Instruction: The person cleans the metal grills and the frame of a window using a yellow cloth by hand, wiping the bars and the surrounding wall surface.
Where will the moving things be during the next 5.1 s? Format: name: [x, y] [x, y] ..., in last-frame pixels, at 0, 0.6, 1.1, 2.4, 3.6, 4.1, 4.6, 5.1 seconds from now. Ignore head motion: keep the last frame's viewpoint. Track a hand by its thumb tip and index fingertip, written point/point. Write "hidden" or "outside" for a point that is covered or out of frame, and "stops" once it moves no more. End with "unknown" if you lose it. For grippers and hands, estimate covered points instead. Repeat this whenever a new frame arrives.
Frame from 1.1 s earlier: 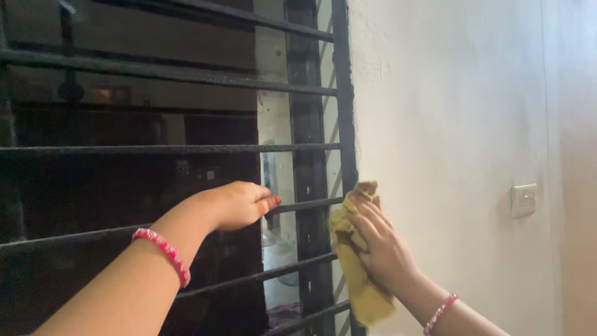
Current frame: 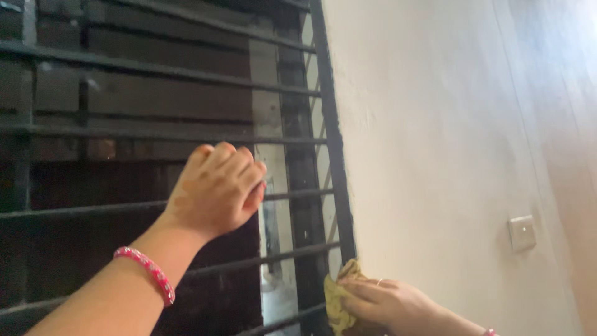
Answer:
yellow cloth: [341, 299] [339, 159] [325, 137] [303, 42] [276, 7] [295, 10] [304, 43] [310, 53]
left hand: [261, 187]/[257, 176] [247, 141]/[217, 116] [245, 140]/[211, 113] [215, 54]/outside [222, 48]/[184, 10] [220, 50]/[181, 4] [214, 56]/[182, 9] [219, 108]/[189, 56]
right hand: [365, 308]/[343, 283] [331, 129]/[320, 104] [331, 113]/[322, 86] [311, 14]/outside outside outside [316, 36]/[316, 23] [304, 69]/[307, 37]

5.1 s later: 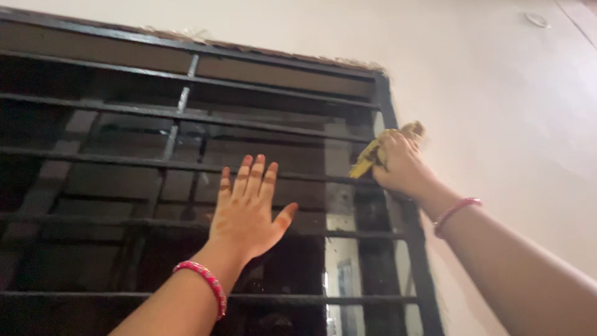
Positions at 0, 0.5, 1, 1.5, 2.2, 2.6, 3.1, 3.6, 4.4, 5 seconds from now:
yellow cloth: [382, 149] [391, 226] [399, 231] outside [401, 252] outside outside outside outside outside
left hand: [294, 206]/[273, 162] [288, 247]/[272, 209] [295, 288]/[274, 228] [292, 326]/[273, 272] [300, 298]/[284, 259] outside outside outside outside outside
right hand: [377, 165]/[379, 136] [413, 250]/[397, 230] [409, 241]/[400, 210] outside [417, 283]/[399, 243] outside outside outside unknown

